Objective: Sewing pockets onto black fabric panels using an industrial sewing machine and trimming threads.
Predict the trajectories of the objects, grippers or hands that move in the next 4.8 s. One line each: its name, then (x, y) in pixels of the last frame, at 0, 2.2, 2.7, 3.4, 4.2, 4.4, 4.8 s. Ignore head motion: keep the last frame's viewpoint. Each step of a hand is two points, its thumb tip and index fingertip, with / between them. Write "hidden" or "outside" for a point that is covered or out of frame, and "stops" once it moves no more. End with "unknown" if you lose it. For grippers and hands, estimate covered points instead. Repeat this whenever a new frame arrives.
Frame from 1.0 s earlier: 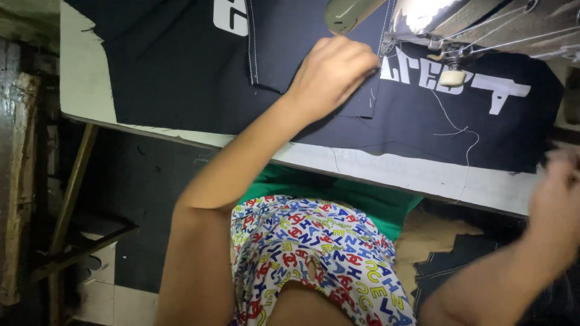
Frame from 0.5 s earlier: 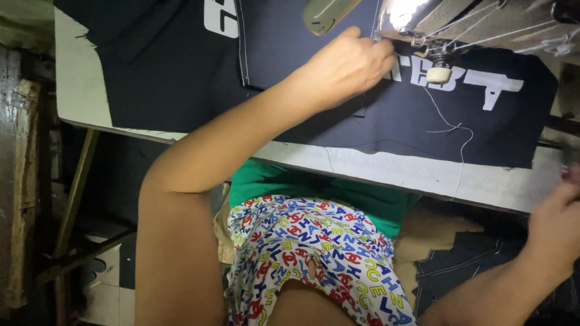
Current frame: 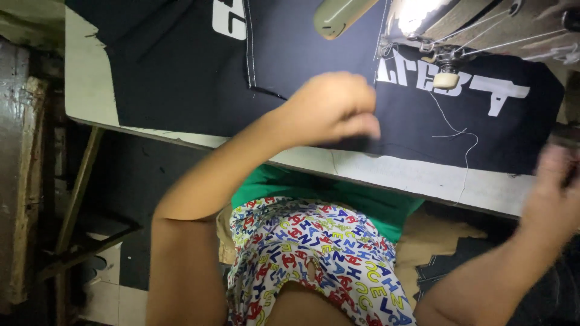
red-handled thread snips: hidden (564, 151) (553, 155) stops
left hand: (376, 141)/(354, 128) (361, 118)/(365, 117) (345, 90)/(361, 84) (332, 106)/(337, 102) (324, 104)/(326, 89) (322, 103)/(324, 88) (320, 92)/(320, 90)

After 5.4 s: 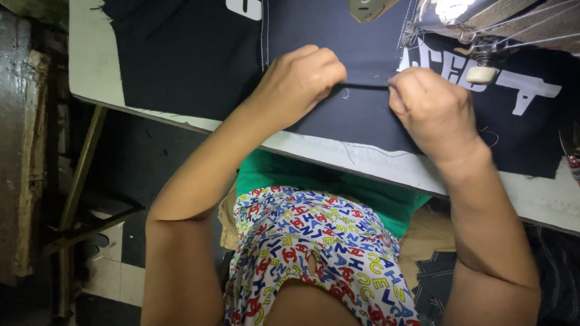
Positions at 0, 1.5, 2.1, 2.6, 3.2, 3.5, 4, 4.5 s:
black fabric panel with pockets and white lettering: (322, 59) (317, 48) (314, 35) stops
left hand: (323, 80)/(334, 82) (370, 94)/(379, 94) (375, 74)/(384, 73) (377, 66)/(387, 58) (372, 59)/(388, 64) (365, 57)/(396, 59) (368, 56)/(399, 59) (376, 59)/(381, 59)
right hand: (394, 84)/(394, 86) (394, 113)/(389, 100) (421, 94)/(397, 74) (397, 65)/(399, 58) (433, 64)/(410, 57) (436, 64)/(411, 54) (411, 61)/(407, 51) (407, 59)/(401, 56)

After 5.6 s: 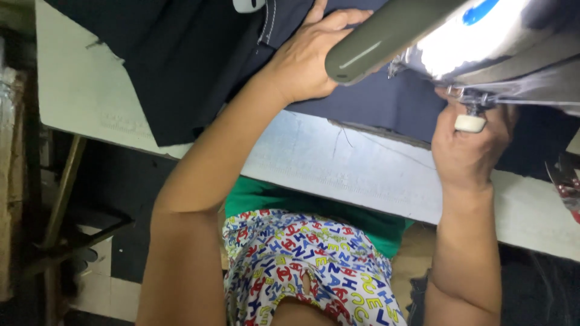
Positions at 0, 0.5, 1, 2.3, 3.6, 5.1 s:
black fabric panel with pockets and white lettering: (285, 45) (286, 36) (298, 53) (245, 92) (255, 107) (252, 106)
left hand: (355, 62)/(380, 55) (351, 62)/(378, 34) (316, 14)/outside (345, 71)/(343, 55) (360, 108)/(375, 100) (362, 106)/(368, 102)
right hand: (469, 95)/(444, 90) (475, 96)/(450, 86) (440, 98)/(492, 85) (395, 137)/(411, 114) (367, 146)/(390, 140) (391, 141)/(381, 126)

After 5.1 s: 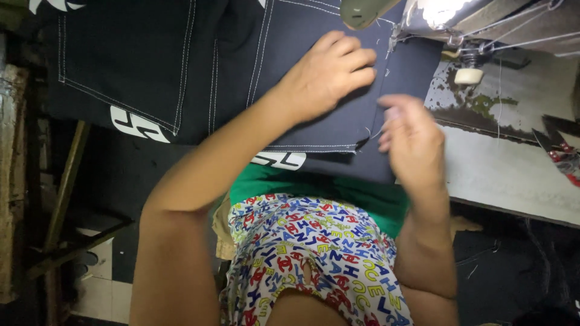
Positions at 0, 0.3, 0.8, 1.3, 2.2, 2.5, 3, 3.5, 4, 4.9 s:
black fabric panel with pockets and white lettering: (254, 81) (261, 79) (260, 86) (262, 87) (246, 83) (251, 84) (258, 86) (259, 88) (261, 89) (256, 93)
left hand: (362, 79)/(367, 75) (356, 85)/(368, 76) (351, 121)/(364, 115) (369, 125)/(375, 121) (363, 120)/(370, 83) (365, 117)/(376, 87) (359, 99)/(381, 75) (358, 99)/(384, 74) (361, 211)/(353, 209) (354, 117)/(367, 105)
right hand: (391, 112)/(381, 99) (411, 77)/(413, 72) (393, 127)/(401, 118) (370, 137)/(391, 121) (372, 150)/(360, 141) (404, 133)/(390, 121) (517, 141)/(491, 139) (390, 112)/(387, 112) (399, 127)/(396, 117) (367, 151)/(365, 151)

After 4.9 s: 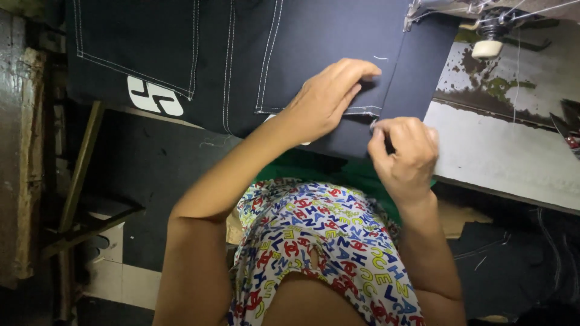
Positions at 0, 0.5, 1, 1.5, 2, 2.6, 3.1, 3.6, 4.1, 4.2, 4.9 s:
black fabric panel with pockets and white lettering: (263, 68) (258, 68) (223, 83) (249, 64) (256, 66) (270, 60) (274, 60) (269, 49) (260, 47) (258, 46) (263, 55)
red-handled thread snips: (570, 139) (570, 139) (484, 127) (412, 117) (388, 108) (511, 79) stops
left hand: (364, 91)/(378, 79) (368, 125)/(368, 116) (334, 130)/(335, 145) (370, 181)/(342, 170) (370, 114)/(358, 128) (388, 66)/(402, 55) (391, 82)/(416, 45) (366, 86)/(375, 81) (359, 81)/(374, 78) (356, 74)/(373, 72) (361, 73)/(382, 75)
right hand: (377, 129)/(375, 129) (452, 145)/(451, 140) unknown

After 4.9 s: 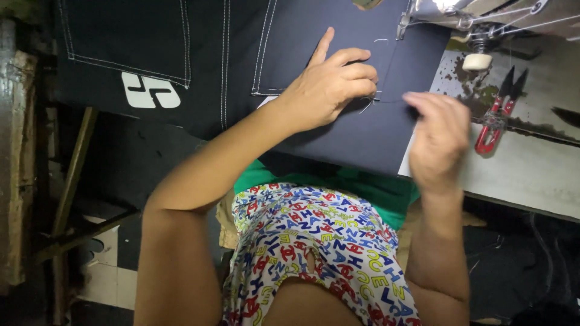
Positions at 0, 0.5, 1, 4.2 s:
black fabric panel with pockets and white lettering: (254, 72) (258, 79) (261, 91) (302, 97)
left hand: (350, 91)/(369, 94) (293, 46)/(293, 2) unknown
right hand: (435, 119)/(413, 97) (394, 110)/(373, 97) (414, 86)/(391, 63) unknown

